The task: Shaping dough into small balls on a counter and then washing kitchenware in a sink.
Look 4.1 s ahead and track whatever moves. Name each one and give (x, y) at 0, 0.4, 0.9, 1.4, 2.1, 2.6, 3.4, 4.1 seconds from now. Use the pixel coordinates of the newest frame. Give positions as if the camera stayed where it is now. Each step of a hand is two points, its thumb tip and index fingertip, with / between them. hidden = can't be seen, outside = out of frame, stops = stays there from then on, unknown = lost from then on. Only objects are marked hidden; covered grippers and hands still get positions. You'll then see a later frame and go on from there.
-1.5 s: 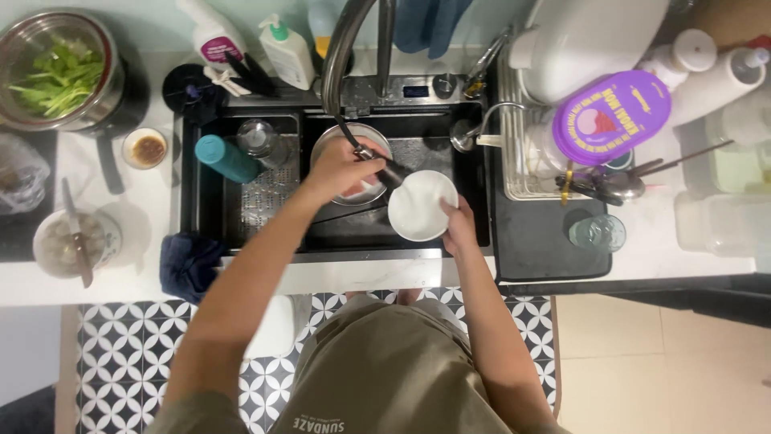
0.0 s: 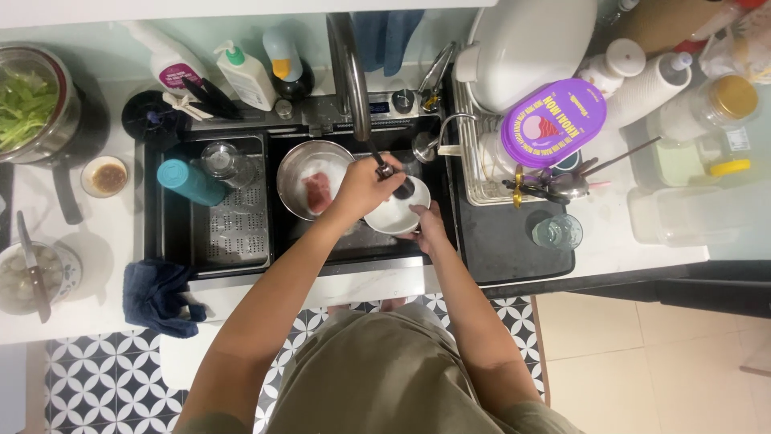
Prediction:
white ceramic bowl: (399, 207) (396, 212) (401, 209) (401, 195) (380, 190) (388, 199) (385, 208) (310, 197)
gooseneck faucet with pull-out spray head: (395, 180) (374, 168) (396, 148) (389, 147) stops
left hand: (401, 176)/(401, 170) (383, 175)/(367, 161) (411, 163)/(395, 151) (401, 197)/(385, 172) (358, 177)/(364, 173) (371, 165)/(369, 184) (396, 204)/(399, 186) (269, 181)/(278, 186)
right hand: (411, 202)/(422, 201) (406, 196)/(420, 199) (409, 183)/(423, 183) (432, 178)/(426, 177) (426, 192)/(422, 194) (420, 183)/(406, 199) (409, 215)/(404, 197) (416, 217)/(413, 218)

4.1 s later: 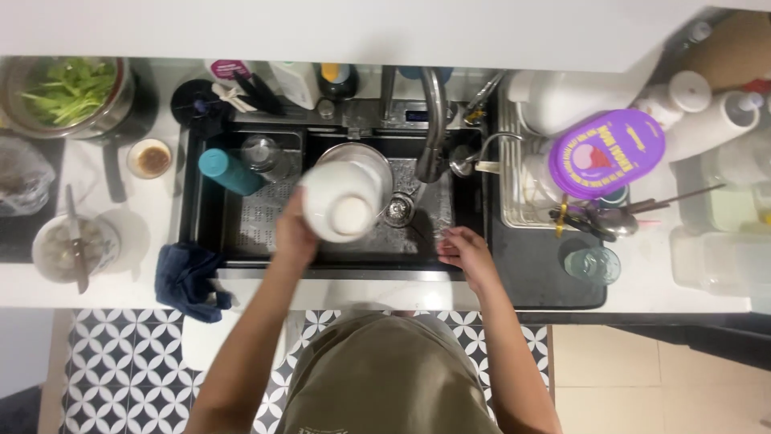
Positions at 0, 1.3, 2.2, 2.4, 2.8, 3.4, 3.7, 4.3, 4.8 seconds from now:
white ceramic bowl: (342, 201) (262, 221) stops
gooseneck faucet with pull-out spray head: (430, 160) (430, 160) (430, 160) (418, 140) (321, 137) stops
blue hand towel: hidden hidden hidden hidden hidden (492, 140) (499, 112) (501, 105) (530, 182)
left hand: (306, 183)/(313, 188) (313, 139)/(315, 155) (386, 125)/(389, 129) (439, 113)/(432, 100) (331, 85)/(330, 83) (497, 101)/(492, 100) (532, 131)/(523, 109) (452, 161)/(458, 148) (541, 133)/(551, 94)
right hand: (445, 232)/(442, 233) (452, 252)/(448, 249) (456, 197)/(454, 190) (480, 83)/(480, 96) (439, 27)/(440, 34) (494, 95)/(495, 74) (502, 111)/(508, 84) (516, 76)/(500, 64) (515, 101)/(487, 87)

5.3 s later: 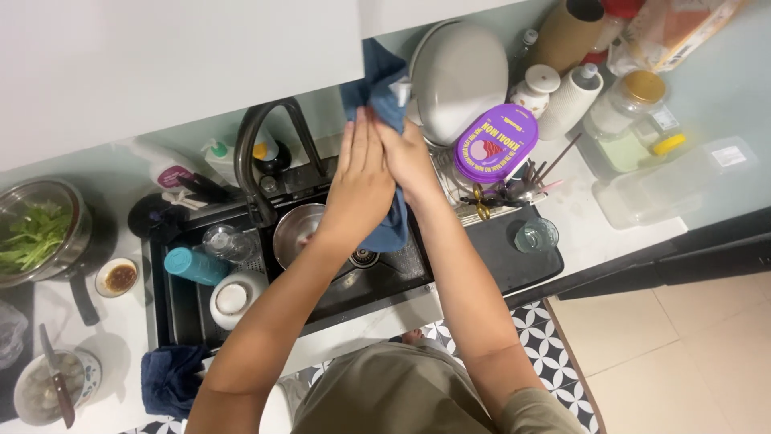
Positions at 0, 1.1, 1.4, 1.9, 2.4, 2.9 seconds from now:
blue hand towel: (381, 139) (340, 179) (363, 151) (374, 138) (364, 155) (332, 156)
left hand: (385, 162)/(384, 128) (337, 149)/(336, 153) (367, 150)/(355, 142) (397, 180)/(377, 148) (375, 152)/(370, 143) (379, 241)/(332, 193)
right hand: (375, 119)/(368, 112) (405, 158)/(390, 185) (355, 176)/(354, 169) (401, 106)/(370, 108) (447, 126)/(420, 112) (381, 146)/(357, 131)

